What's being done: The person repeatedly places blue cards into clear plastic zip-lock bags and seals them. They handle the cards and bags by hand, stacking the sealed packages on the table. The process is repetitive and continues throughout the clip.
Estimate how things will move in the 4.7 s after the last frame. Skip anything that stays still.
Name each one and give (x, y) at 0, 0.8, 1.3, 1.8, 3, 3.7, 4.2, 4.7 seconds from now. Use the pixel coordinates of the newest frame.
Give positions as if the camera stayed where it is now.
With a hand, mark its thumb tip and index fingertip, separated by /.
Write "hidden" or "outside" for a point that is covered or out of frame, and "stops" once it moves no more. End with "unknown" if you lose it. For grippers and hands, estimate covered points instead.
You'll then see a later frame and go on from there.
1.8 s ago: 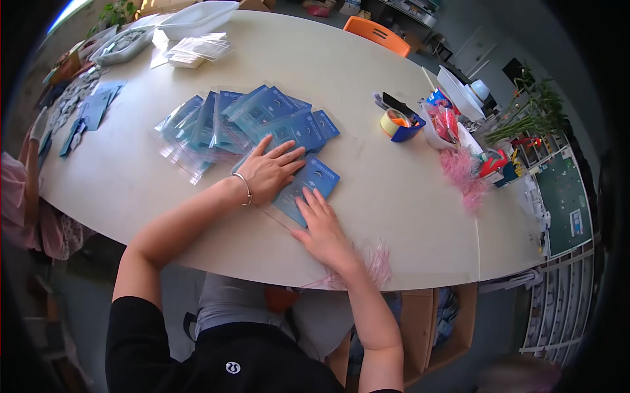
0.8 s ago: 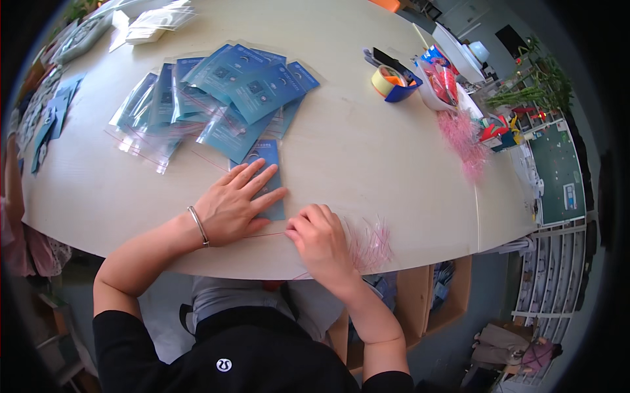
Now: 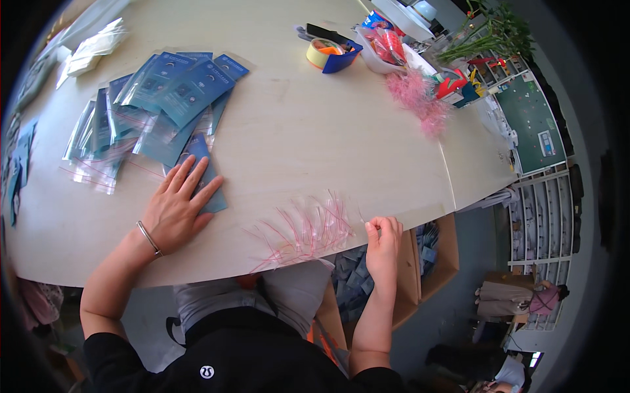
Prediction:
blue card in clear bag: (200, 175) (183, 220) (186, 223) (184, 222) (184, 214) (288, 140) stops
blue card in clear bag: (164, 138) (164, 138) (164, 138) (164, 138) (164, 138) (178, 147) (198, 202) (198, 210)
blue card in clear bag: (195, 92) (195, 92) (195, 92) (195, 92) (195, 92) (193, 125) (184, 129) (184, 129)
thin red and clear peel strip: hidden hidden hidden hidden (159, 173) (196, 224) (226, 258) (217, 297)
left hand: (203, 217)/(218, 176) (206, 280)/(204, 247) (194, 285)/(185, 279) (190, 276)/(180, 271) (203, 284)/(213, 262) (184, 197)/(187, 175) (219, 253)/(230, 213) unknown
right hand: (367, 223)/(371, 223) (239, 278)/(227, 263) (235, 271)/(238, 263) (234, 264)/(241, 258) (230, 272)/(221, 252) (256, 233)/(251, 207) (247, 255)/(236, 240) (232, 316)/(235, 309)

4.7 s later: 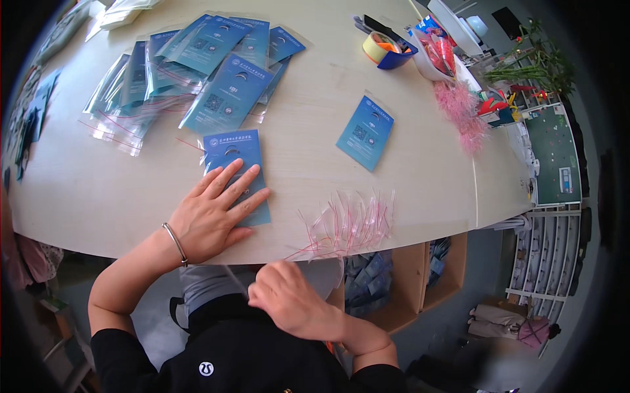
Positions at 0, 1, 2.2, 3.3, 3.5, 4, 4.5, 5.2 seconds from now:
blue card in clear bag: (236, 187) (236, 205) (235, 209) (347, 131) (363, 131) stops
blue card in clear bag: (226, 95) (226, 95) (226, 95) (230, 118) (224, 170) (230, 188) (229, 186) (226, 203)
thin red and clear peel strip: (191, 144) (191, 144) (191, 144) hidden hidden (239, 249) (243, 275) hidden
right hand: (251, 304)/(256, 297) (267, 262)/(258, 251) (262, 253)/(272, 251) (336, 190)/(342, 163) (261, 236)/(256, 209) (269, 257)/(264, 245) (258, 287)/(262, 282) (334, 263)/(333, 252)

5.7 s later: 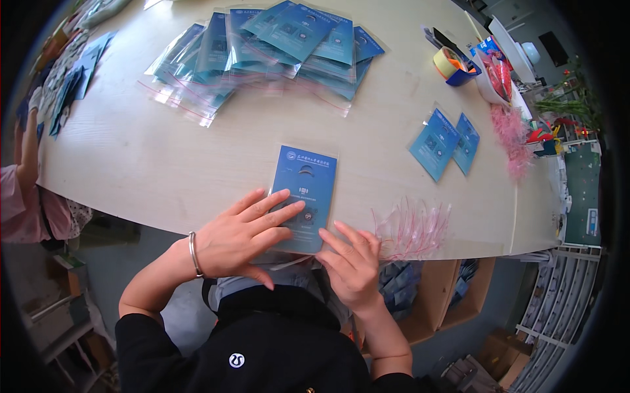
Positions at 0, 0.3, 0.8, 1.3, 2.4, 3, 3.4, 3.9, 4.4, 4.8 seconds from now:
blue card in clear bag: (303, 199) (300, 201) (307, 191) (313, 192) (311, 196) (304, 191) (401, 138) (431, 137) stops
blue card in clear bag: (296, 29) (296, 29) (296, 29) (296, 29) (296, 29) (296, 29) (289, 28) (279, 125) (300, 182) (301, 180)
left hand: (269, 267)/(283, 235) (264, 257)/(263, 247) (268, 241)/(260, 235) (271, 254)/(279, 241) (268, 237)/(263, 233) (275, 262)/(293, 232) (274, 71)/(295, 41) (270, 178)/(282, 155) (289, 233)/(315, 187) (291, 232)/(320, 192)
right hand: (321, 256)/(323, 254) (320, 254)/(328, 251) (323, 243)/(331, 243) (324, 253)/(330, 251) (329, 248)/(338, 250) (287, 276)/(310, 233) (360, 203)/(402, 168) (308, 186)/(323, 144) (338, 235)/(338, 224) (324, 253)/(330, 248)

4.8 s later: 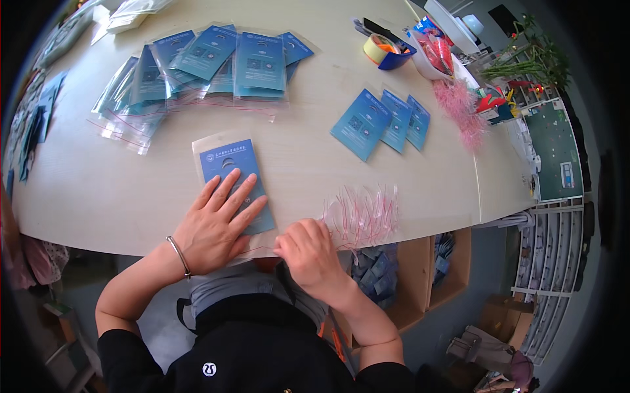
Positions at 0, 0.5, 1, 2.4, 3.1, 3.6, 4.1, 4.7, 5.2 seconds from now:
blue card in clear bag: (236, 189) (234, 178) (238, 202) (239, 207) (266, 178) (345, 128) stops
blue card in clear bag: hidden hidden hidden hidden hidden (206, 75) (224, 194) (231, 192) (226, 183)
thin red and clear peel strip: (258, 249) (413, 201) hidden hidden hidden hidden hidden hidden hidden
thin red and clear peel strip: hidden hidden hidden hidden hidden hidden (255, 251) (259, 251) (415, 205)
left hand: (241, 240)/(260, 197) (233, 227)/(253, 184) (236, 252)/(261, 213) (212, 255)/(205, 254) (209, 212)/(229, 191) (224, 116)/(227, 108) (233, 258)/(234, 236) (245, 239)/(252, 202) (229, 231)/(248, 194)
right hand: (275, 255)/(279, 249) (414, 224)/(416, 225) (278, 254)/(268, 241) (269, 248)/(279, 250) (279, 232)/(285, 205) (309, 191)/(325, 160) (274, 231)/(264, 210) (276, 257)/(280, 253) (415, 222)/(416, 224)

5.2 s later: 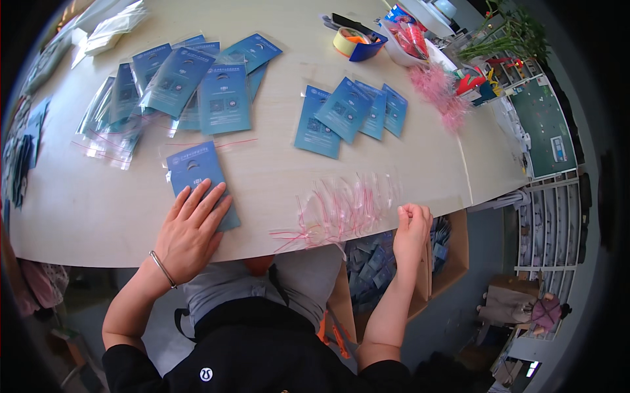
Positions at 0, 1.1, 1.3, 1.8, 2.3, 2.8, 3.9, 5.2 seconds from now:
blue card in clear bag: (202, 189) (202, 212) (200, 212) (201, 213) (197, 209) (232, 191) (327, 124) (327, 124)
blue card in clear bag: (224, 98) (224, 98) (224, 98) (224, 98) (224, 98) (224, 98) (192, 190) (195, 205)
thin red and clear peel strip: (231, 145) (231, 145) (231, 145) (231, 145) (231, 145) hidden (235, 233) hidden
left hand: (212, 236)/(226, 198) (197, 269)/(189, 264) (194, 267)/(185, 264) (190, 265)/(183, 264) (210, 269)/(221, 248) (189, 201)/(201, 167) (223, 240)/(223, 199) (217, 255)/(231, 215)
right hand: (400, 208)/(401, 210) (245, 257)/(250, 251) (243, 256)/(251, 249) (242, 251)/(251, 248) (235, 257)/(228, 241) (261, 244)/(263, 218) (255, 229)/(251, 217) (322, 243)/(319, 230)

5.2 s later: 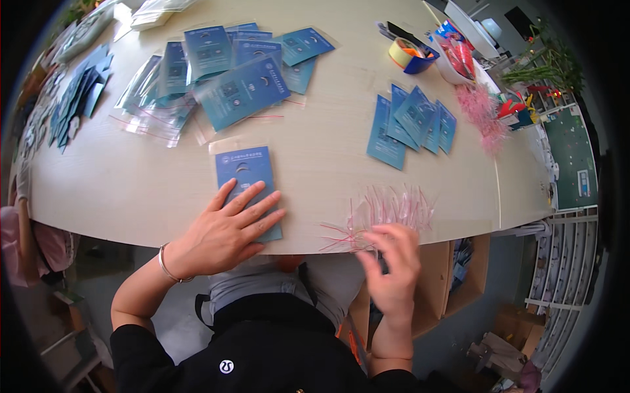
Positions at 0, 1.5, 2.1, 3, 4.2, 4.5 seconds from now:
blue card in clear bag: (248, 195) (261, 200) (259, 197) (364, 140) stops
blue card in clear bag: (243, 92) (243, 92) (243, 92) (275, 171) (262, 176) (263, 181)
thin red and clear peel strip: hidden hidden hidden hidden (413, 253) (431, 223)
left hand: (259, 247)/(282, 210) (235, 247)/(226, 244) (229, 241)/(247, 234) (269, 239)/(263, 234) (265, 226)/(284, 181) (267, 233)/(288, 188)
right hand: (368, 251)/(369, 238) (287, 245)/(297, 242) (281, 248)/(277, 234) (296, 228)/(286, 200) (404, 257)/(410, 259) (429, 241)/(430, 237)

